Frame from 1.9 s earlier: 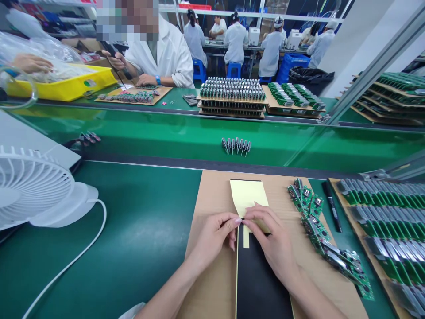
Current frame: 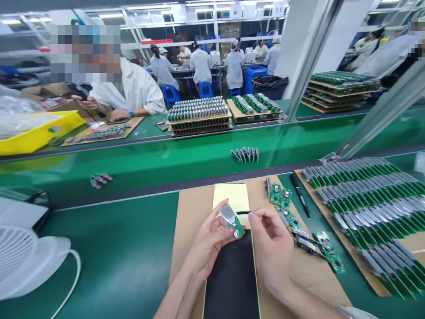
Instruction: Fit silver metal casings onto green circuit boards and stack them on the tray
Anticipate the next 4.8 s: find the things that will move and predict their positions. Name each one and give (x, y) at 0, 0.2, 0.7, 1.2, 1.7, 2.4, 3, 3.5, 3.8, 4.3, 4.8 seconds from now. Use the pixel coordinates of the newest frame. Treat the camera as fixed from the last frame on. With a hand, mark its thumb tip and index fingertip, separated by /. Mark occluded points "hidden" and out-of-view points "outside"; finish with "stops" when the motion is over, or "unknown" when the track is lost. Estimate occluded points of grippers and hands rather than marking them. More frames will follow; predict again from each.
small black tape strip: (243, 213) (235, 214) (234, 206) (229, 195) (228, 196) (227, 198) (225, 223) (222, 227) stops
green circuit board with silver casing: (232, 220) (227, 226) (223, 226) (225, 227) (225, 228) (226, 233) (224, 222) (222, 224) stops
left hand: (237, 227)/(229, 200) (229, 234)/(224, 207) (228, 231)/(220, 203) (228, 230)/(226, 205) (228, 229)/(225, 205) (230, 230)/(230, 212) (227, 232)/(220, 203) (226, 232)/(221, 204) (227, 235)/(221, 204) (227, 230)/(222, 204) (226, 228)/(223, 205)
right hand: (250, 216)/(252, 218) (241, 213)/(242, 216) (240, 218)/(243, 209) (230, 224)/(236, 199) (227, 224)/(235, 199) (227, 225)/(235, 200) (232, 220)/(234, 223) (228, 222)/(233, 231) stops

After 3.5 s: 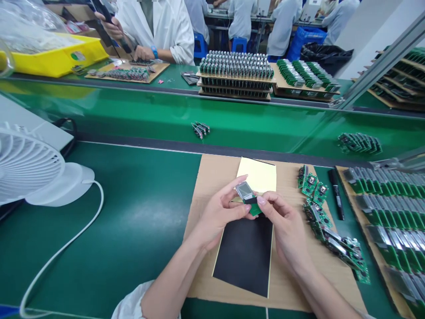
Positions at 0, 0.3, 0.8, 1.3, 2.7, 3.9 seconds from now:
small black tape strip: (250, 200) (250, 201) (250, 201) (250, 201) (241, 194) (253, 199)
bunch of green circuit boards with silver casings: (201, 129) (201, 129) (201, 129) (201, 129) (256, 133) (284, 182)
left hand: (256, 207)/(248, 177) (257, 210)/(250, 177) (257, 205)/(250, 177) (255, 202)/(250, 179) (232, 187)/(238, 172) (256, 201)/(248, 175)
right hand: (259, 198)/(260, 207) (258, 199)/(259, 208) (258, 198)/(258, 208) (257, 199)/(258, 205) (251, 137)/(255, 129) (259, 199)/(258, 202)

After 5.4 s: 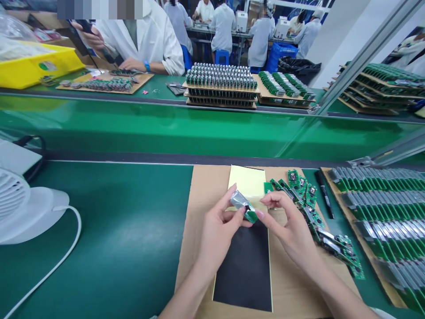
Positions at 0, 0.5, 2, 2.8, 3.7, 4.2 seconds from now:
left hand: (248, 209)/(235, 186) (253, 214)/(241, 188) (252, 208)/(240, 186) (255, 215)/(249, 187) stops
right hand: (258, 209)/(262, 207) (258, 208)/(260, 217) (255, 210)/(253, 204) (254, 209)/(256, 217) (253, 210)/(254, 216) (251, 214)/(257, 214)

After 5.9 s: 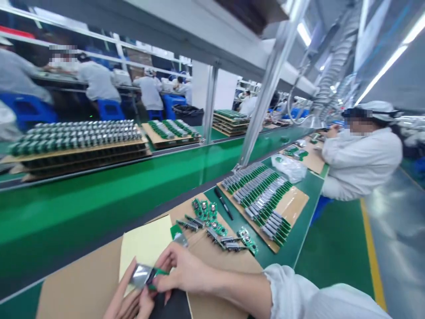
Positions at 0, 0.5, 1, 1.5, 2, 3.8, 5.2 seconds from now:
small black tape strip: (151, 276) (148, 273) (141, 276) hidden hidden hidden hidden
green circuit board with silver casing: (147, 276) (143, 273) (135, 276) (115, 296) (108, 303) hidden (112, 305)
bunch of green circuit boards with silver casings: (187, 228) (187, 228) (187, 228) (183, 236) (183, 238) (176, 235) (176, 250)
right hand: (134, 306)/(158, 270) (129, 302)/(150, 267) (133, 285)/(144, 282) (188, 219)/(187, 219) (188, 222)/(185, 226) (165, 261)/(176, 226) (185, 225)/(190, 241)

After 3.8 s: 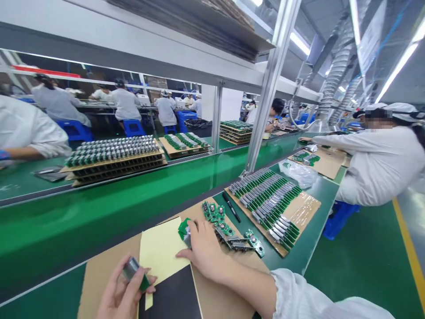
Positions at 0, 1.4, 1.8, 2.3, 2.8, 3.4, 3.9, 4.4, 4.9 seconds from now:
yellow backing sheet with black tape strips: (167, 279) (167, 279) (167, 279) (167, 279) outside outside outside outside outside
green circuit board with silver casing: hidden (138, 283) (140, 281) (139, 281) (164, 284) outside outside outside outside
bunch of green circuit boards with silver casings: (188, 232) (182, 249) (181, 252) (174, 255) (175, 253) (161, 273) (100, 290) stops
right hand: (179, 254)/(188, 225) (195, 223)/(200, 239) (197, 224)/(202, 237) (183, 248)/(185, 233) (189, 247)/(184, 237) (178, 257)/(170, 255) (142, 272)/(130, 252) outside outside

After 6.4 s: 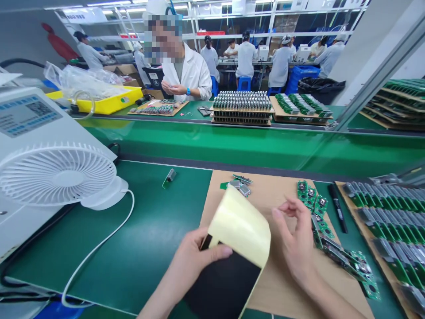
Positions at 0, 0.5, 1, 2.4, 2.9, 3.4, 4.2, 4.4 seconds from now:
yellow backing sheet with black tape strips: (230, 254) (257, 220) (264, 232) (270, 234) (261, 229) stops
small black tape strip: (207, 242) (236, 210) (249, 224) (269, 211) (271, 243) (322, 209) (279, 180) (278, 180)
left hand: (232, 247)/(231, 237) (251, 210)/(250, 201) (260, 227)/(257, 227) (261, 224)/(254, 219) (292, 219)/(295, 219) unknown
right hand: (273, 214)/(279, 203) (277, 210)/(276, 204) (257, 222)/(253, 216) (270, 212)/(270, 215) (295, 251)/(285, 249) (321, 221)/(321, 222) (270, 216)/(282, 188) (270, 215)/(281, 188)

